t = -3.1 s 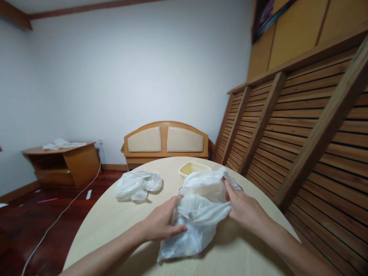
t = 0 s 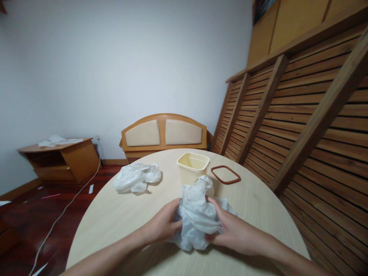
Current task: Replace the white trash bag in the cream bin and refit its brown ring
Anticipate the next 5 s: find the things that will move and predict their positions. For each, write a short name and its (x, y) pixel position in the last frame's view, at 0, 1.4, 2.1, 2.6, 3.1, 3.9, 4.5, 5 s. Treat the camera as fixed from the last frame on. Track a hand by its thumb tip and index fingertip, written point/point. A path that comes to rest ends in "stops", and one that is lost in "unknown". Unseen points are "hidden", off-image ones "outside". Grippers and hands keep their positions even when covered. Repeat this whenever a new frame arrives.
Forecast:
white trash bag with crumpled paper: (197, 215) (217, 169) (192, 148) (193, 149) (190, 152) (191, 146) (192, 143) (188, 150)
left hand: (191, 224)/(195, 205) (182, 166)/(180, 153) (182, 157)/(179, 154) (181, 156)/(178, 155) (189, 160)/(179, 146) (188, 161)/(184, 151) (186, 160)/(189, 162) (185, 158)/(188, 158)
right hand: (207, 240)/(200, 195) (217, 163)/(219, 150) (192, 151)/(193, 143) (197, 149)/(198, 138) (197, 156)/(195, 139) (196, 143)/(196, 131) (195, 137)/(197, 116) (196, 159)/(187, 149)

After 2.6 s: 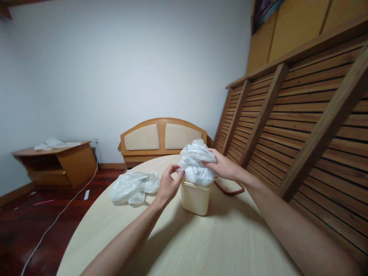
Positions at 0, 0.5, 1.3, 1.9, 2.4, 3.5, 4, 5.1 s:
white trash bag with crumpled paper: (197, 163) (194, 165) (195, 160) (197, 156) (192, 163) (197, 159) (199, 187) (194, 191)
left hand: (184, 170)/(181, 168) (193, 176)/(182, 158) (192, 177)/(188, 164) (190, 175)/(193, 176) (189, 173)/(191, 171) (173, 162)/(175, 168) (170, 171)/(176, 174) (181, 169)/(182, 170)
right hand: (201, 163)/(202, 150) (201, 170)/(199, 151) (201, 156)/(200, 142) (201, 151)/(203, 127) (201, 175)/(191, 162) (214, 148)/(209, 146) (221, 227)/(201, 216) (195, 162)/(192, 167)

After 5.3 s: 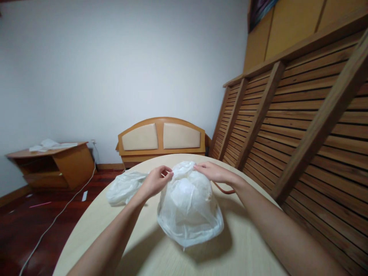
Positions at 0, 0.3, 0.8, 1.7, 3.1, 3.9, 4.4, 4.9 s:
white trash bag with crumpled paper: (189, 204) (190, 206) (193, 211) (187, 215) (181, 226) (180, 215) (183, 223) (183, 222)
cream plastic bin: (190, 201) (190, 201) (190, 201) (187, 212) (183, 225) (183, 208) stops
left hand: (173, 172)/(172, 174) (178, 174)/(176, 174) (169, 177)/(167, 179) (172, 214)/(168, 188) (176, 241)/(189, 240) (174, 178)/(171, 181) (178, 177)/(175, 178) (176, 180)/(168, 188)

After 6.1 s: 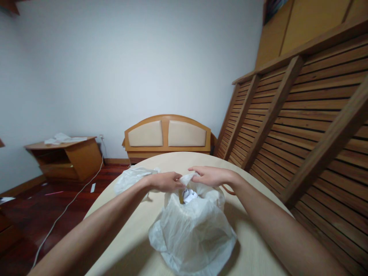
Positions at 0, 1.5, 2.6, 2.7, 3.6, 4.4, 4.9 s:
white trash bag with crumpled paper: (192, 224) (186, 213) (185, 205) (185, 205) (183, 221) (184, 210) (184, 210)
cream plastic bin: (191, 210) (184, 203) (184, 202) (184, 203) (181, 217) (180, 210) (180, 210)
left hand: (184, 187)/(183, 187) (172, 179)/(176, 174) (179, 200)/(181, 196) (178, 201)/(181, 195) (173, 205)/(182, 196) (165, 196)/(175, 188) (174, 198)/(179, 190)
right hand: (192, 179)/(186, 172) (194, 201)/(184, 186) (197, 221)/(183, 221) (192, 228)/(179, 227) outside (157, 256)/(154, 247) (159, 266)/(159, 266)

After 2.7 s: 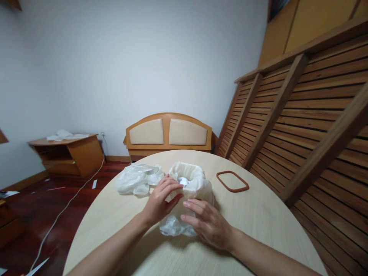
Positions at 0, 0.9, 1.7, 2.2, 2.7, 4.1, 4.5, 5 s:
white trash bag with crumpled paper: (187, 198) (186, 212) (187, 202) (186, 203) (179, 212) (187, 205) (186, 204) (186, 202)
cream plastic bin: (187, 195) (185, 205) (184, 200) (184, 200) (182, 201) (187, 198) stops
left hand: (180, 194)/(184, 188) (176, 198)/(185, 189) (168, 189)/(178, 182) (177, 191)/(182, 184) (167, 191)/(174, 185) (183, 197)/(185, 193) (180, 200)/(181, 195) (186, 204)/(165, 169)
right hand: (194, 220)/(182, 218) outside (160, 245)/(157, 236) (162, 255)/(162, 255) (192, 189)/(183, 174) (201, 197)/(194, 173) (198, 209)/(202, 162) (190, 217)/(185, 187)

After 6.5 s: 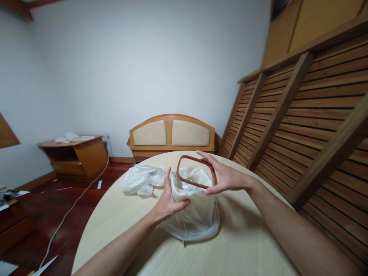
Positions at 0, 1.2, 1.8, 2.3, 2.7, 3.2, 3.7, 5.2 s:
white trash bag with crumpled paper: (193, 207) (193, 212) (192, 214) (192, 214) (192, 214) (191, 218) (191, 203) (150, 177)
cream plastic bin: (191, 201) (193, 203) (192, 205) (192, 205) (192, 205) (191, 207) (191, 194) (147, 170)
brown bin ring: (196, 172) (194, 182) (194, 183) (194, 184) (192, 185) (192, 186) (185, 173) (144, 157)
left hand: (190, 200)/(169, 167) (184, 204)/(181, 175) (177, 196)/(181, 182) (178, 198)/(181, 193) (177, 202)/(182, 197) (177, 203)/(183, 198) (173, 187)/(175, 184) (149, 160)/(146, 156)
right hand: (205, 195)/(196, 151) (207, 205)/(188, 163) unknown

